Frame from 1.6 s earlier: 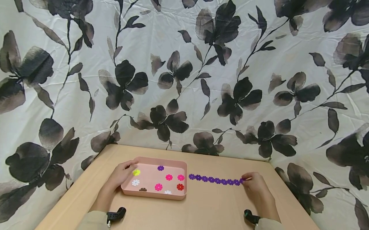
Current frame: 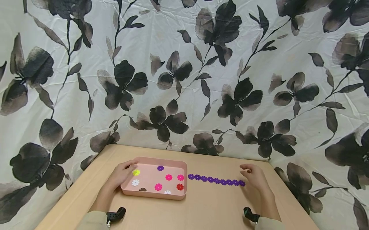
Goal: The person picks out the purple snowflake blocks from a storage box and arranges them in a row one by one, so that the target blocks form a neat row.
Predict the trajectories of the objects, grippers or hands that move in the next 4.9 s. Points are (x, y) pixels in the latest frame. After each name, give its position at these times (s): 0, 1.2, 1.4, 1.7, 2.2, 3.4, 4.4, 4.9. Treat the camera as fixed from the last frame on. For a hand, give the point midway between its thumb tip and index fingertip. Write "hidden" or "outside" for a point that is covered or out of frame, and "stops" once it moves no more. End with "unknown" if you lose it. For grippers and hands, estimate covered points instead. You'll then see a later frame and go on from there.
right hand: (241, 171) (196, 165) (192, 167) (182, 167) (167, 169) (157, 173) (158, 177) (160, 170)

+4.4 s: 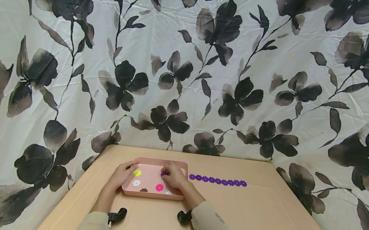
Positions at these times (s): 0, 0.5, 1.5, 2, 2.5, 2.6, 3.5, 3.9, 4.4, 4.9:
purple snowflake block: (163, 174) (165, 168) (179, 159) (199, 159) (219, 159) (220, 159) (240, 170) (248, 179) stops
right hand: (159, 177) (161, 170) (177, 158) (198, 160) (218, 160) (220, 160) (241, 172) (249, 180) (250, 183) (250, 182)

